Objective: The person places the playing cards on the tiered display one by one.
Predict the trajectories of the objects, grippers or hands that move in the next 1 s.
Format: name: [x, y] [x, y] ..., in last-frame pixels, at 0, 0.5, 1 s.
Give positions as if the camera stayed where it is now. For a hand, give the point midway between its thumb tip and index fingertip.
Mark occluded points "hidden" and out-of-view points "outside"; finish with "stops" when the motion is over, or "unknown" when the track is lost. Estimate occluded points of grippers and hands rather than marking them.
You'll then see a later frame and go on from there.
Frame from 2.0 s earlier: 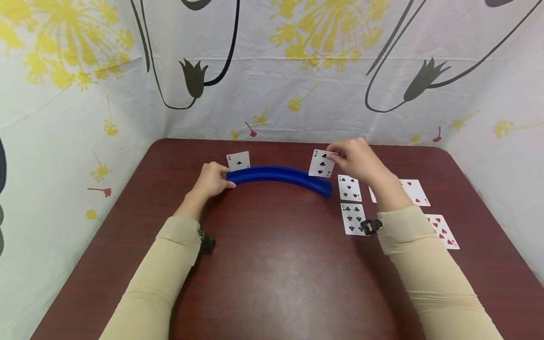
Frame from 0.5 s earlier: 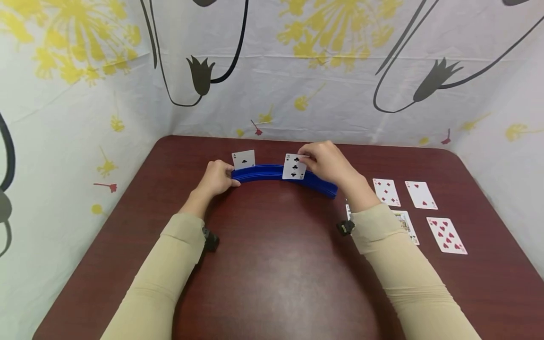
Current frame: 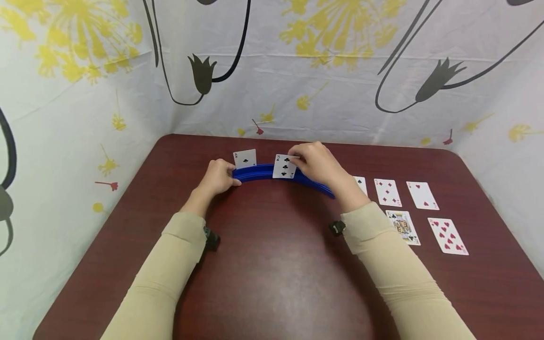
three of spades playing card: [285, 166] [274, 165] hidden
right hand: [294, 158] [281, 158] unknown

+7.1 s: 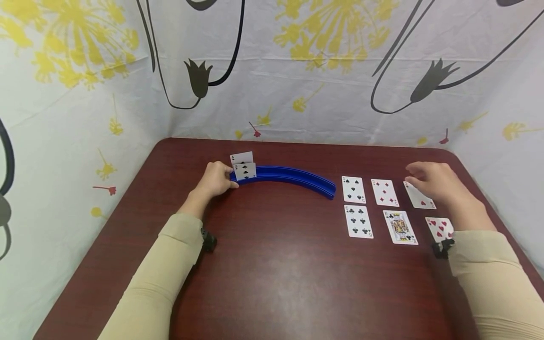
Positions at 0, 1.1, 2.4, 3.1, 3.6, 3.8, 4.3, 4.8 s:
two of hearts playing card: [419, 195] [419, 194] [420, 184] [404, 169] [388, 163] [383, 163] [366, 161] [356, 161]
right hand: [411, 174] [425, 189] [430, 173] [416, 161] [400, 156] [394, 155] [376, 153] [367, 153]

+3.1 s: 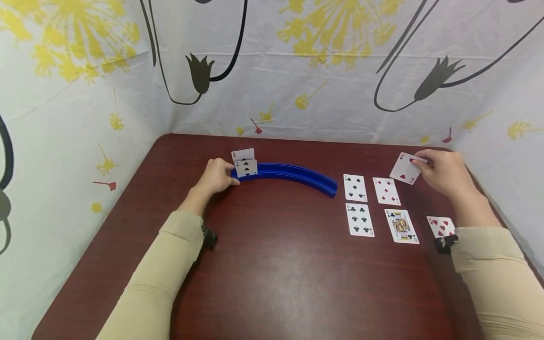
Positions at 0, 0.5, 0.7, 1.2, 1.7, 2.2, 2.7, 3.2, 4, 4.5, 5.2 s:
two of hearts playing card: [408, 168] [391, 162] [386, 162] [369, 160] [359, 160] [349, 156] [337, 152] [323, 151] [305, 151] [295, 153] [281, 155]
right hand: [419, 160] [403, 155] [397, 154] [379, 152] [370, 152] [359, 148] [346, 144] [331, 142] [312, 143] [301, 145] [288, 147]

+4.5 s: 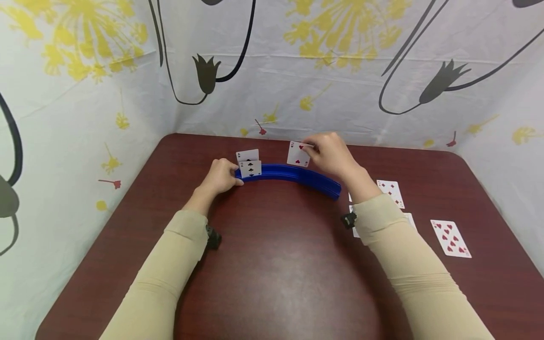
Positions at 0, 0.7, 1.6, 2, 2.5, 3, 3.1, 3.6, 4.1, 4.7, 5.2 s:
two of hearts playing card: [299, 154] [286, 156] [279, 157] stops
right hand: [306, 146] [293, 147] [286, 151] [299, 153] [315, 154] [334, 156] [337, 157] [347, 160] [359, 166] [375, 171] [388, 175]

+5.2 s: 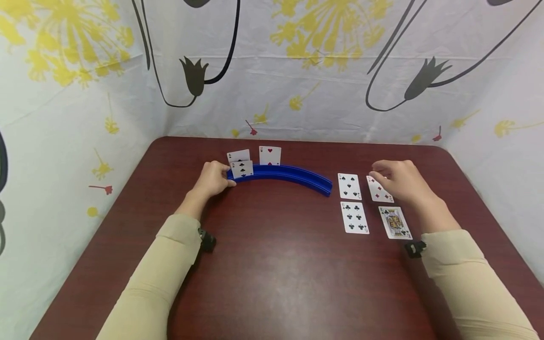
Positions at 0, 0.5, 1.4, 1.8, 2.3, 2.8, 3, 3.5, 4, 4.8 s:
eight of hearts playing card: [435, 226] [435, 226] [435, 226] [435, 226] [435, 226] [435, 226] [435, 226] [439, 228] [440, 226] [436, 215]
right hand: [377, 171] [387, 174] [398, 176] [409, 179] [419, 186] [425, 197] [426, 201] [435, 220] [441, 225] [441, 208]

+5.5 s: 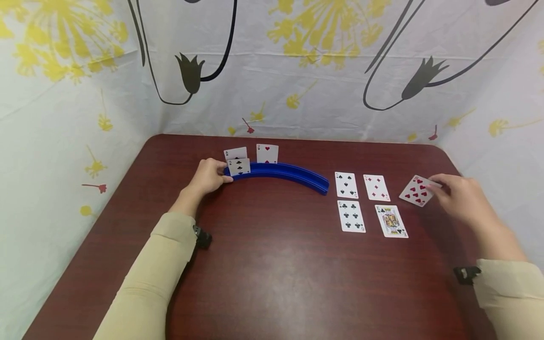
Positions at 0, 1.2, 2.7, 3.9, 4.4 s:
eight of hearts playing card: [419, 191] [388, 173] [352, 161] [318, 157] [303, 157]
right hand: [433, 184] [401, 165] [363, 154] [326, 149] [311, 150]

